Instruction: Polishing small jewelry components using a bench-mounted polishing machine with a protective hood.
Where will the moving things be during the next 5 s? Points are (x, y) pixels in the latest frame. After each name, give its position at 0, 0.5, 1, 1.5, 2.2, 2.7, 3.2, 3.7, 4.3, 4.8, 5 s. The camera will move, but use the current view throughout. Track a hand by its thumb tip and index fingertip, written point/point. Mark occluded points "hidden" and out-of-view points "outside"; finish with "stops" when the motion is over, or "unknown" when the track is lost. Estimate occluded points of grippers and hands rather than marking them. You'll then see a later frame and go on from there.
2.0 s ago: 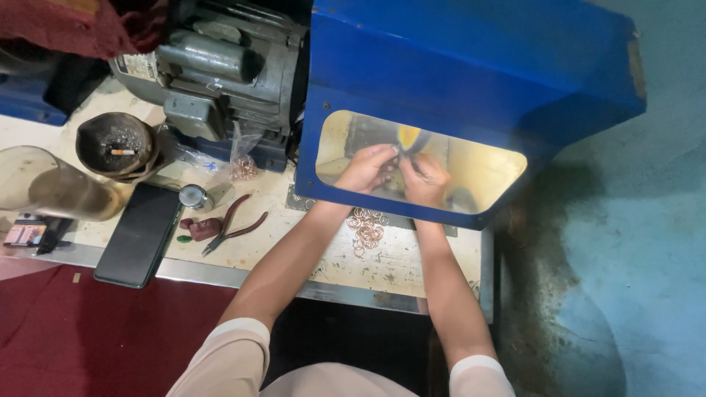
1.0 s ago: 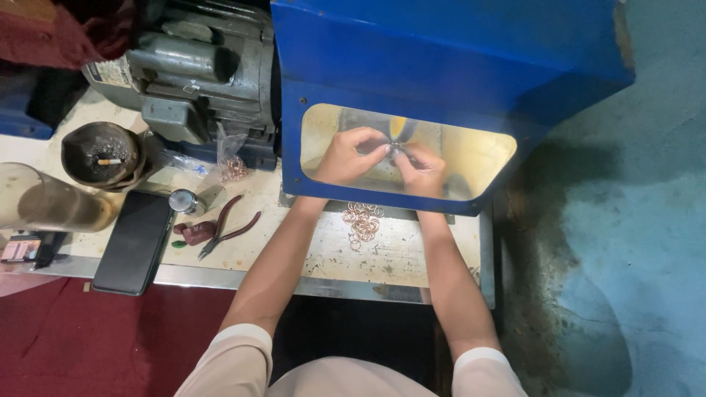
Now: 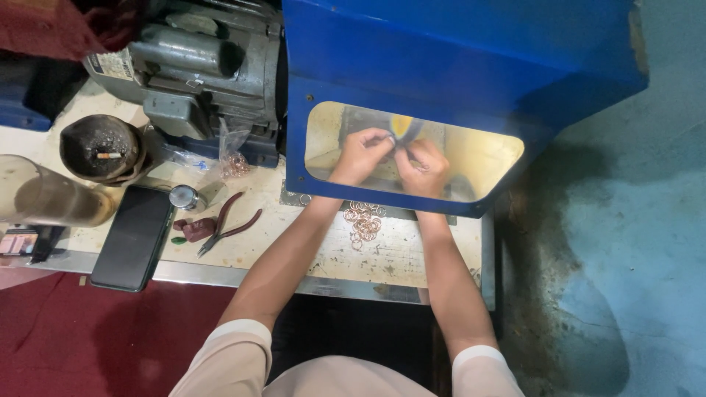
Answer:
right hand: (400, 144)/(397, 148) (394, 142)/(391, 148) (394, 154)/(396, 151) (394, 141)/(394, 152) (390, 154)/(391, 151) (390, 146)/(389, 147) (390, 144)/(392, 148) (386, 146)/(389, 148) (396, 146)/(395, 148) (392, 147)/(395, 145) (396, 155)/(399, 152)

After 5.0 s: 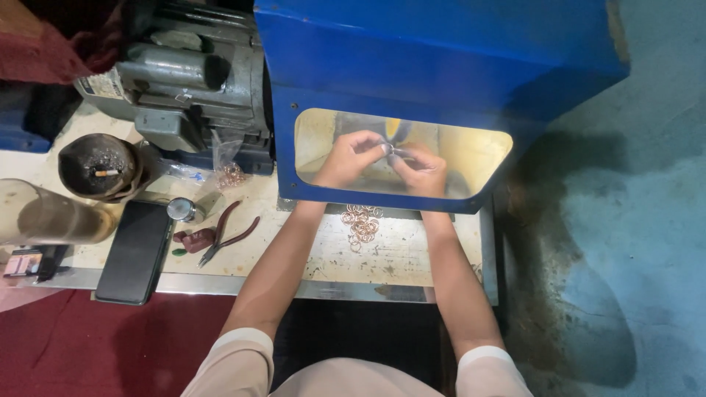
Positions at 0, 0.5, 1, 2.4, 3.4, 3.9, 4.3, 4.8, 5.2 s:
small shiny metal ring: (389, 150) (387, 147) (383, 145) (383, 145) (388, 143) (381, 149) (387, 145) (383, 139) (377, 142)
left hand: (390, 144)/(389, 138) (383, 146)/(383, 138) (383, 143)/(384, 135) (381, 141)/(387, 135) (388, 137)/(386, 130) (378, 147)/(383, 140) (387, 142)/(391, 137) (388, 136)/(387, 131) (373, 138)/(380, 133)
right hand: (389, 156)/(392, 152) (386, 149)/(389, 154) (389, 147)/(390, 148) (386, 149)/(387, 156) (391, 143)/(390, 149) (380, 151)/(385, 159) (386, 147)/(390, 153) (386, 142)/(386, 144) (374, 149)/(379, 148)

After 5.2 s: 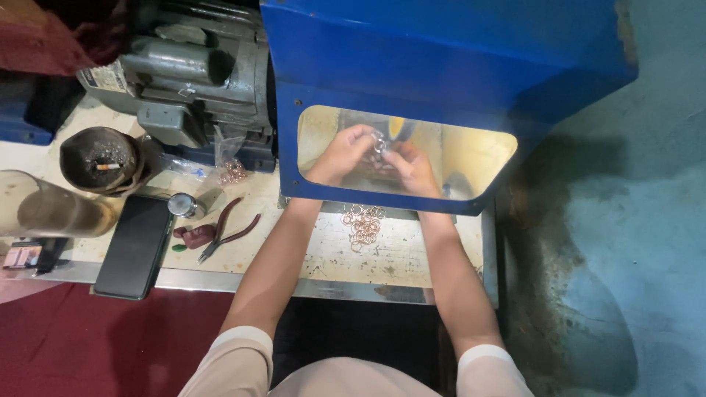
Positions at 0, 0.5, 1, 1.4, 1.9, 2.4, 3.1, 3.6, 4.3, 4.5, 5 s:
small shiny metal ring: (379, 143) (389, 170) (375, 260) (384, 263) (368, 225) (382, 143) stops
left hand: (376, 139)/(383, 135) (372, 132)/(376, 130) (359, 128)/(364, 129) (360, 127)/(366, 129) (366, 127)/(370, 128) (379, 140)/(378, 134) (389, 138)/(389, 133) stops
right hand: (377, 150)/(382, 149) (388, 169)/(389, 170) (377, 270)/(382, 244) (371, 280)/(392, 226) (367, 218)/(365, 219) (383, 146)/(386, 147) (386, 144)/(388, 145) (383, 146)/(387, 146) (386, 144)/(389, 141) (386, 141)/(385, 143) (386, 145)/(387, 148)

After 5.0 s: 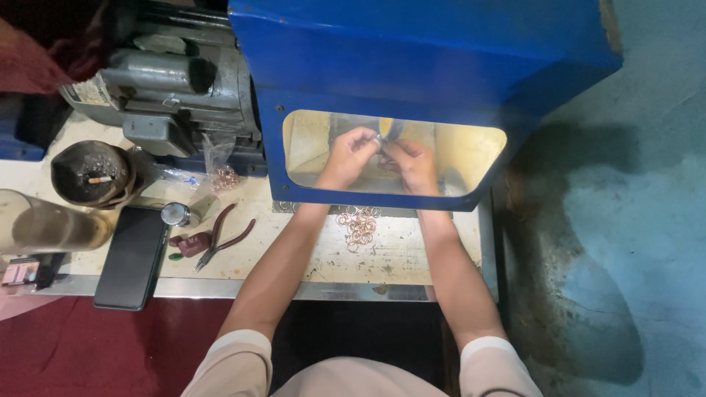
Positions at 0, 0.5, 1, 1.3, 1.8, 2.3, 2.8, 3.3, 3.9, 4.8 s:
small shiny metal ring: (379, 141) (377, 139) (378, 145) (378, 136) (380, 142) (371, 135) (374, 139) (377, 143) (372, 165) (383, 145)
left hand: (379, 140)/(383, 136) (378, 140)/(381, 134) (377, 144)/(380, 142) (380, 136)/(383, 133) (380, 140)/(383, 138) (368, 131)/(366, 129) (338, 116)/(327, 115) (346, 116)/(343, 114) (366, 127)/(358, 121) (385, 140)/(387, 133)
right hand: (379, 143)/(381, 146) (379, 139)/(379, 141) (377, 146)/(379, 146) (378, 135)/(380, 139) (381, 143)/(384, 146) (377, 145)/(382, 145) (351, 119)/(358, 115) (374, 148)/(397, 126) (357, 197)/(355, 183) (382, 145)/(385, 150)

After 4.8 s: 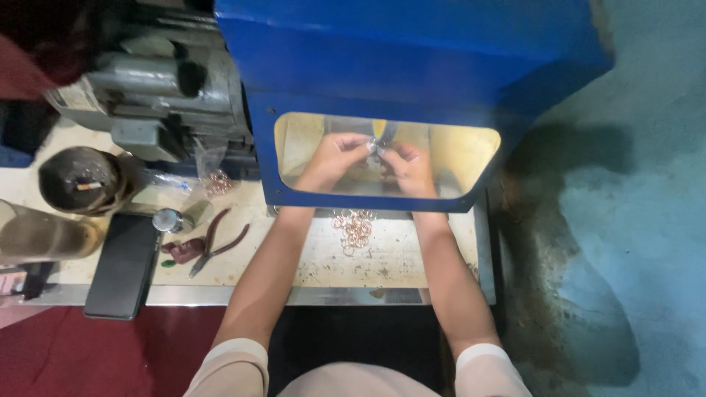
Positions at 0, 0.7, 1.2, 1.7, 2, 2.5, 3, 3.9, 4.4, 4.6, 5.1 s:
left hand: (377, 145)/(378, 137) (376, 137)/(373, 131) (379, 144)/(383, 142) (371, 142)/(370, 135) (373, 141)/(374, 137) (369, 137)/(374, 137) (373, 145)/(376, 141) (377, 143)/(377, 137) (371, 148)/(374, 144) (369, 146)/(372, 142) (374, 162)/(375, 161)

